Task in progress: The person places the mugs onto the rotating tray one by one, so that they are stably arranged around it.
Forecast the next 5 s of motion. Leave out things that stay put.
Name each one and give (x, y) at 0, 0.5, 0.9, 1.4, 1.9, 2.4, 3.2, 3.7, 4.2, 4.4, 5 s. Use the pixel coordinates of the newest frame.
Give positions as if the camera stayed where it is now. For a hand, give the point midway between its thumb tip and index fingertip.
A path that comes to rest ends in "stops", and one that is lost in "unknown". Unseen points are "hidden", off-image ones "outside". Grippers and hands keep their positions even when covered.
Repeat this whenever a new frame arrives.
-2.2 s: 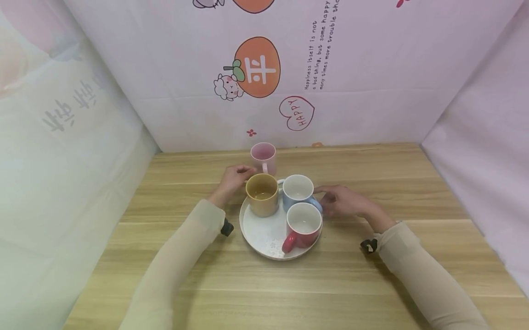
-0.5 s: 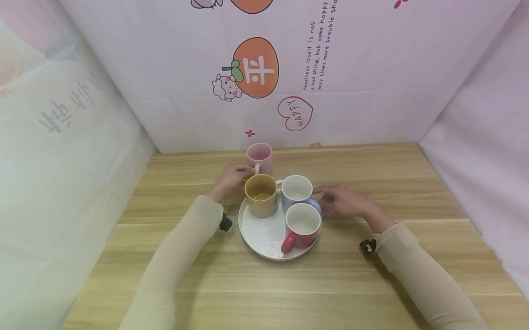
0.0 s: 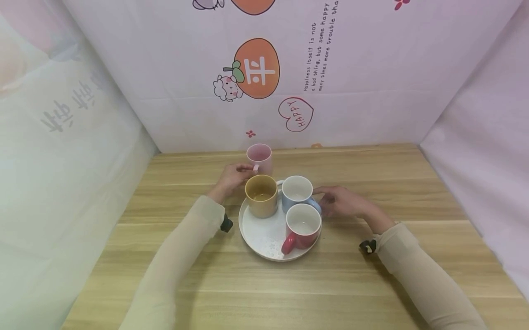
pink mug: (260, 159) (258, 158) (258, 158) (258, 160) (258, 160) (258, 160) (254, 159) (246, 162) (240, 165) (236, 166) (232, 171)
left hand: (261, 171) (252, 167) (251, 167) (250, 167) (250, 166) (251, 166) (244, 165) (236, 168) (229, 172) (226, 173) (221, 177)

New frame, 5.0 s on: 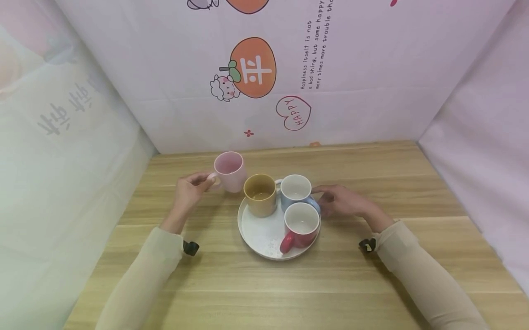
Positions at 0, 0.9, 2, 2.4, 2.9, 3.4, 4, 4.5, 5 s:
pink mug: (231, 171) (224, 183) (230, 204) (239, 210) (254, 218) (263, 222) stops
left hand: (219, 177) (211, 189) (213, 208) (222, 213) (236, 218) (246, 222) stops

